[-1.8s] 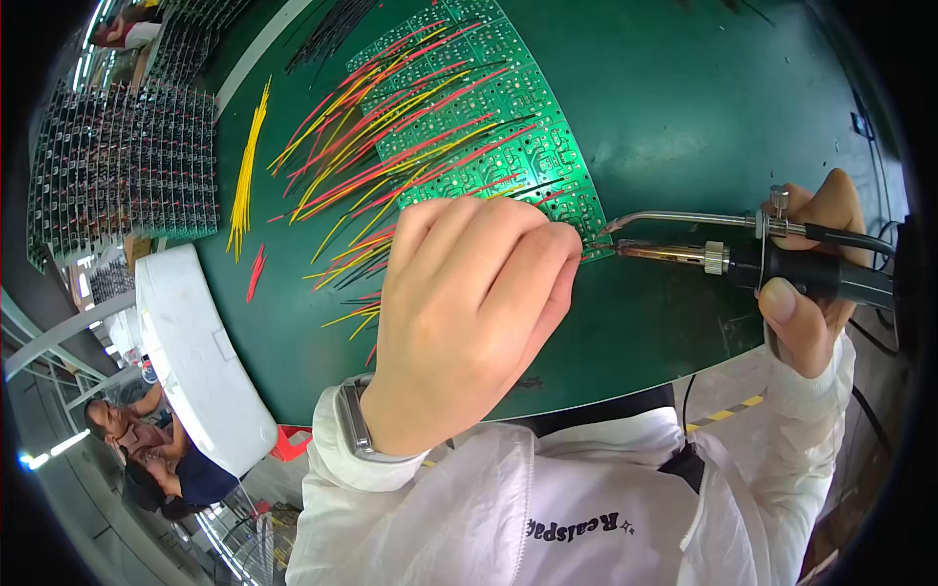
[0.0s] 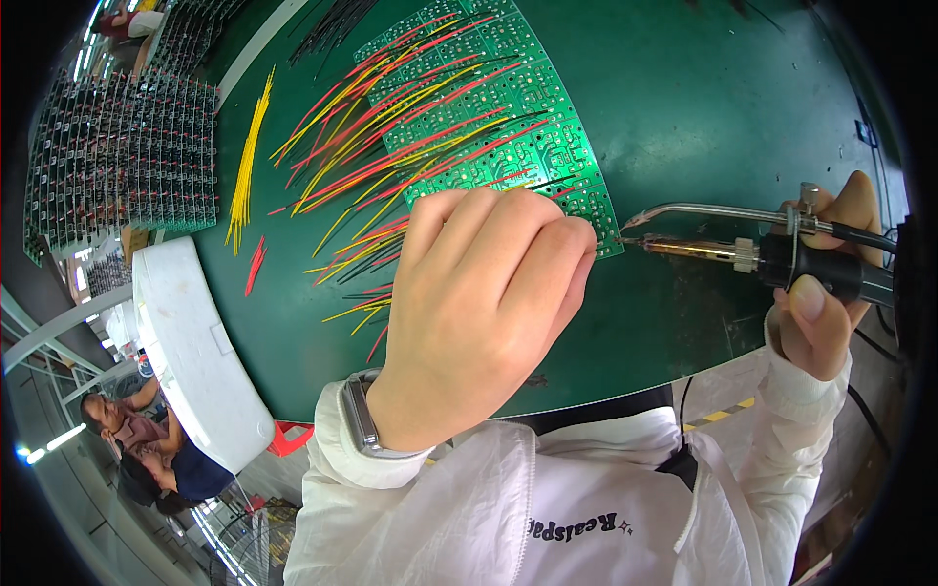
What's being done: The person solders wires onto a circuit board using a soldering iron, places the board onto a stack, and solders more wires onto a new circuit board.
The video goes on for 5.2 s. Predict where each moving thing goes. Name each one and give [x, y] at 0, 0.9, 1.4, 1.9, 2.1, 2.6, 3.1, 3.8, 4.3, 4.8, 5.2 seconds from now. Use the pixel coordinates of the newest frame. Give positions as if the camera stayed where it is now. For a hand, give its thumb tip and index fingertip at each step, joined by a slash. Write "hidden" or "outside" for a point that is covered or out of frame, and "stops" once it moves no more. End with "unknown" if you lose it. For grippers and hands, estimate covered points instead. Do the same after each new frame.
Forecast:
soldering iron: [799, 262] [814, 213] [805, 188] [812, 186] [814, 185] [811, 183] [809, 182] [817, 124] [731, 43] [719, 39] [703, 31]
black wire: hidden [597, 257] [480, 312] [480, 312] [480, 312] [480, 312] [480, 312] [480, 312] hidden hidden hidden
yellow wire: hidden hidden hidden hidden hidden hidden [256, 174] [337, 101] [459, 18] [464, 29] [459, 33]
right hand: [783, 298]/[811, 239] [825, 241]/[831, 215] [799, 184]/[815, 183] [797, 173]/[812, 177] [794, 172]/[810, 175] [794, 173]/[810, 175] [794, 175]/[811, 175] [801, 99]/[808, 114] [695, 17]/[714, 36] [679, 13]/[700, 30] outside/[678, 20]

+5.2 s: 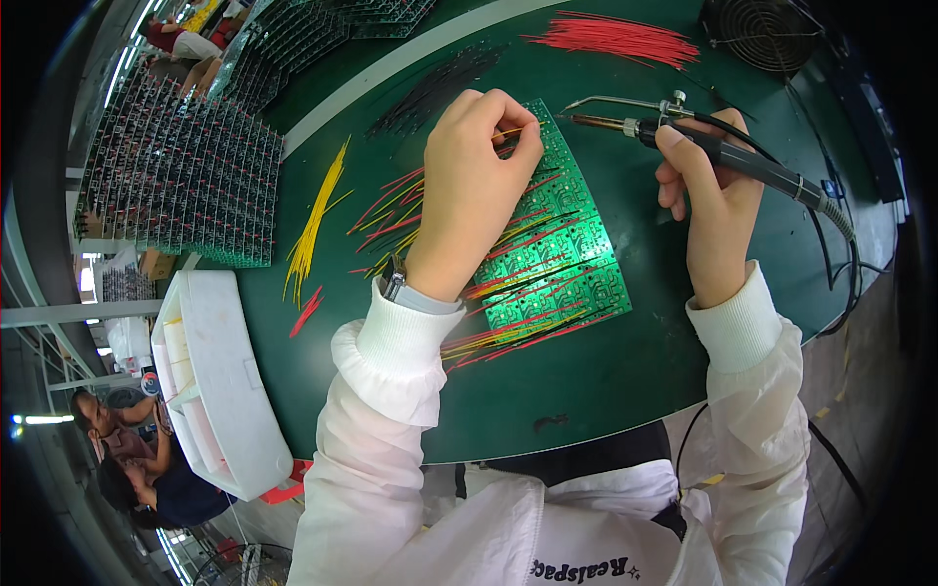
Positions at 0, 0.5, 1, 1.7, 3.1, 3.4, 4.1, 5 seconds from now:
soldering iron: [696, 144] [687, 144] [682, 144] [696, 141] hidden [701, 141] [718, 189] [711, 191]
yellow wire: [507, 132] [508, 131] [506, 133] [535, 125] stops
yellow wire: hidden hidden hidden hidden [347, 186] [343, 188] [554, 168] [571, 159]
left hand: [532, 132]/[523, 127] [534, 131]/[523, 126] [533, 131]/[523, 128] [506, 120]/[497, 108] [351, 162]/[346, 154] [362, 183]/[359, 176] [537, 166]/[530, 160] [553, 169]/[550, 156]
right hand: [670, 122]/[679, 135] [644, 131]/[668, 141] [643, 131]/[665, 140] [664, 124]/[678, 135] unknown

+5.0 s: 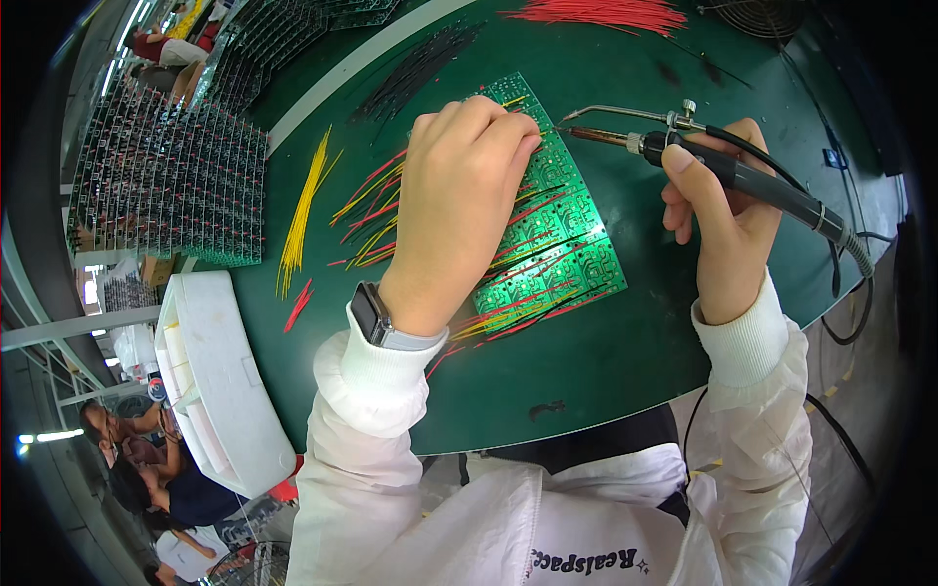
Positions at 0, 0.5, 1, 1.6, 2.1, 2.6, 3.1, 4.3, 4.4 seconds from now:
soldering iron: [701, 160] [697, 159] [695, 158] [694, 159] [706, 154] [711, 150] [715, 150] [735, 217] [735, 218]
yellow wire: [547, 133] [547, 134] [546, 133] [546, 132] [543, 134] [528, 139] stops
yellow wire: hidden hidden hidden hidden hidden [324, 177] [338, 158] [565, 176] [565, 177]
left hand: [531, 146]/[527, 132] [531, 146]/[527, 133] [530, 144]/[526, 134] [531, 145]/[528, 131] [531, 144]/[527, 133] [313, 166]/[310, 159] [335, 163]/[329, 156] [551, 189]/[551, 176] [550, 188]/[550, 175]
right hand: [666, 148]/[690, 156] [661, 149]/[686, 157] [662, 146]/[687, 158] [660, 148]/[687, 160] [670, 142]/[696, 150] [676, 138]/[698, 149] [682, 136]/[703, 147] [711, 205]/[734, 209] [709, 206]/[732, 209]

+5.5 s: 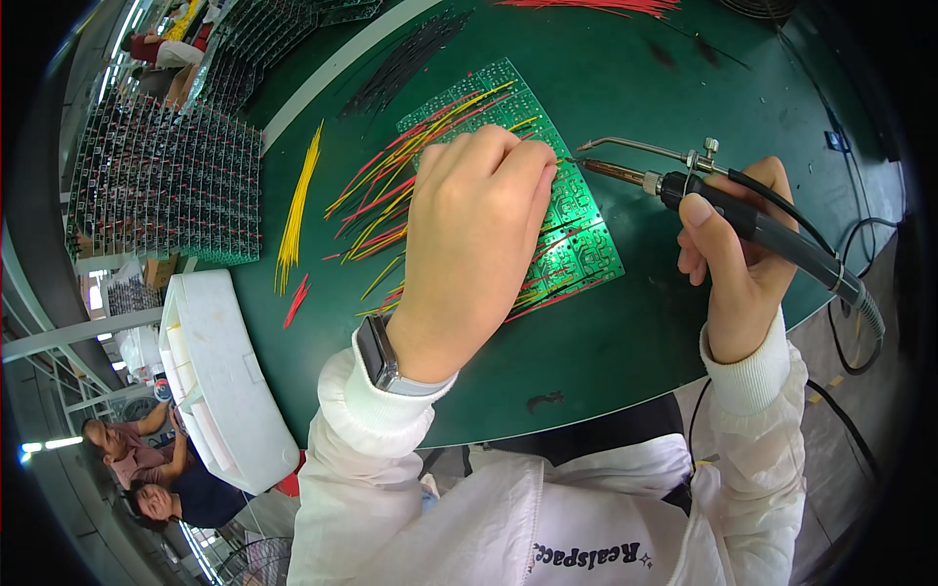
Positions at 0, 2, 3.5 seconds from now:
soldering iron: [718, 205] hidden [765, 267]
left hand: [545, 176]/[548, 163] [278, 152]/[277, 154] [562, 218]/[566, 210]

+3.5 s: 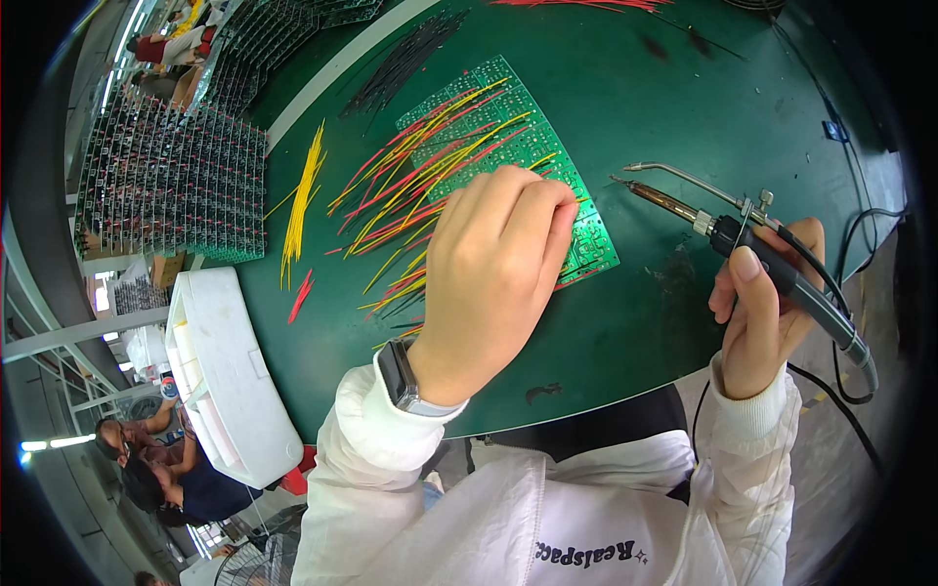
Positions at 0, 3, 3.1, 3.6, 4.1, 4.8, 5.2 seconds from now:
soldering iron: [759, 255] [744, 257] [744, 257] [744, 255] [745, 255] [755, 270] [754, 303]
yellow wire: [580, 201] [579, 200] [578, 200] [552, 216] stops
yellow wire: hidden hidden hidden hidden [307, 214] [541, 236] [596, 247]
left hand: [556, 210]/[559, 201] [550, 214]/[552, 209] [550, 215]/[552, 209] [297, 169]/[291, 160] [306, 202]/[304, 193] [495, 238]/[501, 225] [565, 264]/[574, 251]
right hand: [745, 241]/[758, 244] [729, 246]/[748, 241] [730, 245]/[749, 241] [719, 249]/[749, 243] [721, 249]/[751, 244] [735, 264]/[761, 261] [735, 299]/[763, 290]

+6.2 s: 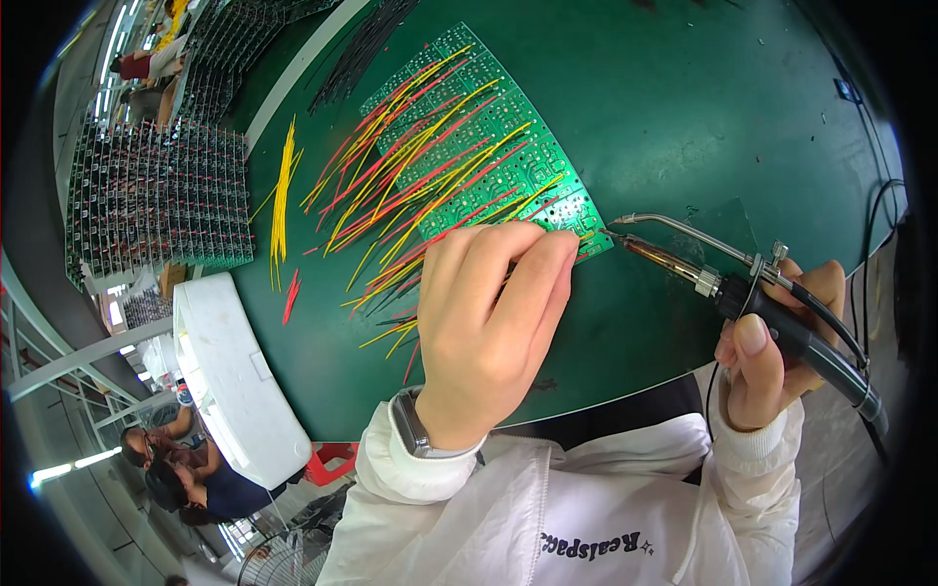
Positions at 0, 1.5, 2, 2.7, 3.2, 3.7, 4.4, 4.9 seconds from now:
soldering iron: [764, 314] [780, 256] [784, 37] hidden hidden [761, 7] [646, 15] [636, 21]
yellow wire: [586, 234] [587, 232] [495, 293] stops
red wire: hidden hidden hidden hidden outside [409, 25] [466, 49] [475, 49]
left hand: [547, 256]/[559, 242] [548, 258]/[561, 238] [502, 219]/[505, 189] outside outside [427, 18]/[420, 5] [456, 56]/[449, 44] [462, 54]/[456, 44]
right hand: [741, 321]/[776, 298] [780, 260]/[790, 245] [740, 3]/[745, 20] unknown

